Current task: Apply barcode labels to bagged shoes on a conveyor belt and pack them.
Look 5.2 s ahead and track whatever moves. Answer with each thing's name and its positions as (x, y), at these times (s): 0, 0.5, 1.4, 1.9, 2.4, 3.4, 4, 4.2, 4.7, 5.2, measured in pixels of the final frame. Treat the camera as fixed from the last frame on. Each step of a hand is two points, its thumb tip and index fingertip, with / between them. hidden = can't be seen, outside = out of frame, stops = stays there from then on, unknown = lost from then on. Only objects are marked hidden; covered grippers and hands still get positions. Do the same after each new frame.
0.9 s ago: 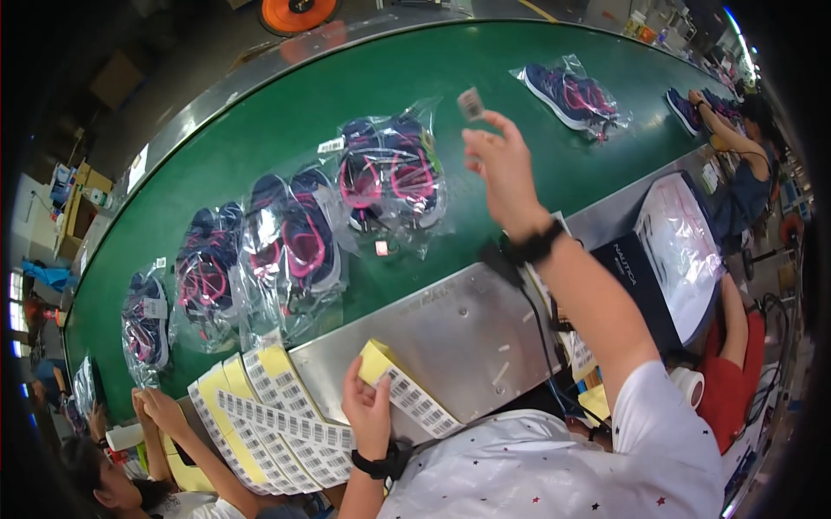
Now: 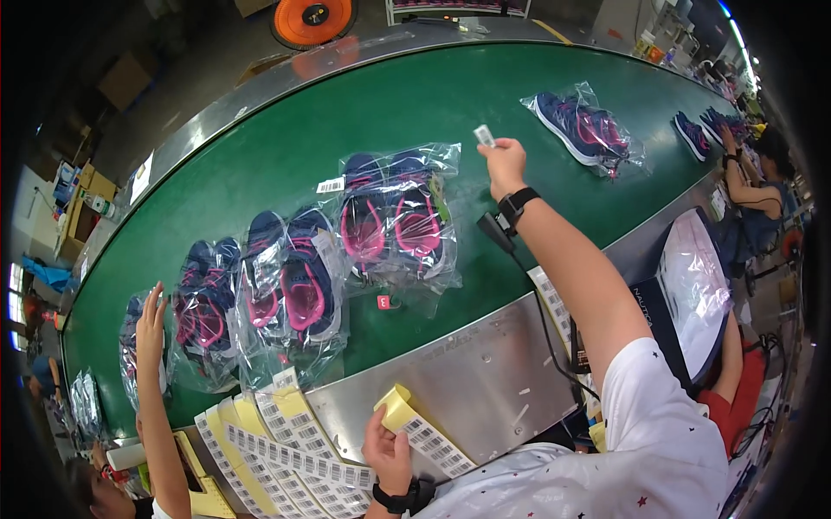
yellow strip of barcode labels: (423, 432) (425, 432) (431, 425) (448, 416) (487, 434) (462, 405) (466, 413) (467, 411) stops
white barcode label: (484, 135) (437, 150) (428, 169) stops
bagged navy and pink shoes: (584, 130) (584, 130) (539, 146) (475, 217) stops
white barcode label: hidden hidden hidden hidden hidden (544, 128) (513, 141) (516, 124) (487, 151) (482, 156)
left hand: (400, 432)/(382, 405) (406, 435)/(387, 408) (409, 422)/(397, 399) (427, 414)/(420, 396) (464, 425)/(460, 411) (440, 394)/(428, 374) (442, 410)/(431, 385) (444, 411)/(433, 386) (445, 410)/(438, 385) (451, 408)/(441, 385)
right hand: (478, 146)/(492, 139) (437, 150)/(446, 150) (513, 156)/(513, 151) (462, 424)/(465, 418) (495, 415)/(497, 412) (540, 150)/(541, 137) (505, 175)/(516, 151) (512, 147)/(518, 135) (494, 149)/(496, 151) (485, 152)/(487, 151)

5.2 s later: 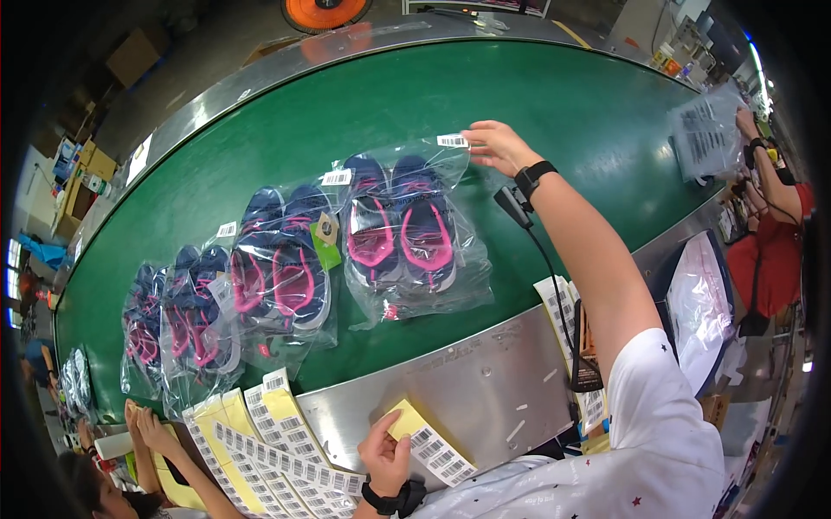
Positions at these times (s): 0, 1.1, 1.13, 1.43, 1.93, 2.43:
yellow strip of barcode labels: (428, 441) (454, 463) (455, 467) (471, 484) (473, 478) (471, 469)
white barcode label: (452, 140) (510, 214) stops
left hand: (405, 437)/(395, 412) (443, 453)/(440, 439) (443, 458)/(441, 445) (449, 472)/(448, 461) (456, 465)/(455, 456) (459, 453)/(456, 438)
right hand: (459, 133)/(464, 129) (467, 456)/(472, 453) (467, 457)/(472, 455) (484, 467)/(485, 462) (489, 461)/(493, 458) (486, 449)/(491, 447)

